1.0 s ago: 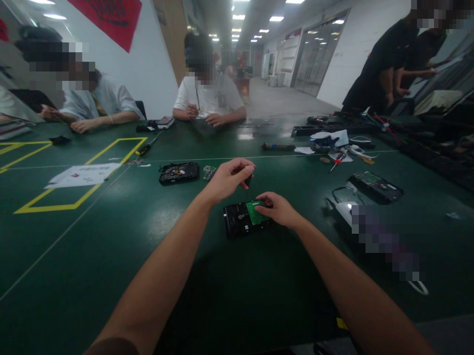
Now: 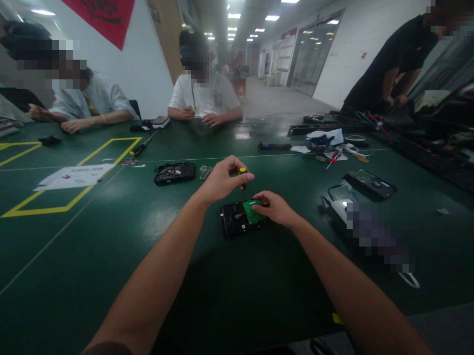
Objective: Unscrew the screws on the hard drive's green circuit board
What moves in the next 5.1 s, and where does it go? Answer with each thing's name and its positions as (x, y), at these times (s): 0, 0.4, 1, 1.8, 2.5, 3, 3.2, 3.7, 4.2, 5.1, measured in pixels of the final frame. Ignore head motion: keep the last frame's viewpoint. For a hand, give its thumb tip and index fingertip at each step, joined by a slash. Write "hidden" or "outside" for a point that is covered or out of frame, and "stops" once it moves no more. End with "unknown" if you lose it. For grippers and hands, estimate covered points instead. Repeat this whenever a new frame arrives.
left hand: (254, 176)/(245, 170) (252, 169)/(257, 167) (251, 169)/(256, 166) (250, 167)/(255, 164) (250, 167)/(253, 167) (254, 173)/(252, 172) (250, 166)/(253, 169) (255, 174)/(249, 174) (250, 170)/(253, 169) (252, 171)/(253, 171)

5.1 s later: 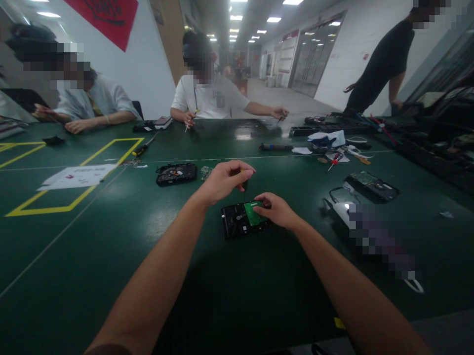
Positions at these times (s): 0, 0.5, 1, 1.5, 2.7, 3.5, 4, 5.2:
yellow and black screwdriver: (245, 184) (247, 184) (245, 183) (246, 183) (243, 180) stops
left hand: (254, 173)/(254, 173) (254, 174)/(254, 173) (250, 171)/(257, 170) (254, 177)/(256, 175) (251, 173)/(255, 172) (243, 163)/(250, 160) (244, 164)/(251, 162) (246, 165)/(244, 166)
right hand: (255, 208)/(255, 200) (254, 208)/(255, 200) (255, 208)/(255, 200) (255, 208)/(255, 198) (259, 231)/(253, 205) (256, 226)/(251, 201) (256, 220)/(252, 202) (257, 217)/(252, 203)

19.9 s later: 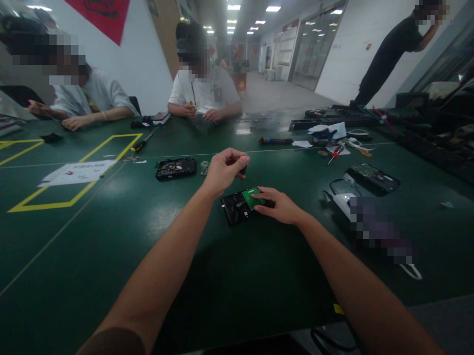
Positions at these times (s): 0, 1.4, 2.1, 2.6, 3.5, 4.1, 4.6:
left hand: (250, 158)/(246, 159) (252, 163)/(251, 157) (255, 170)/(242, 163) (248, 161)/(251, 150) (254, 163)/(244, 160) (243, 153)/(247, 154) (253, 159)/(247, 163)

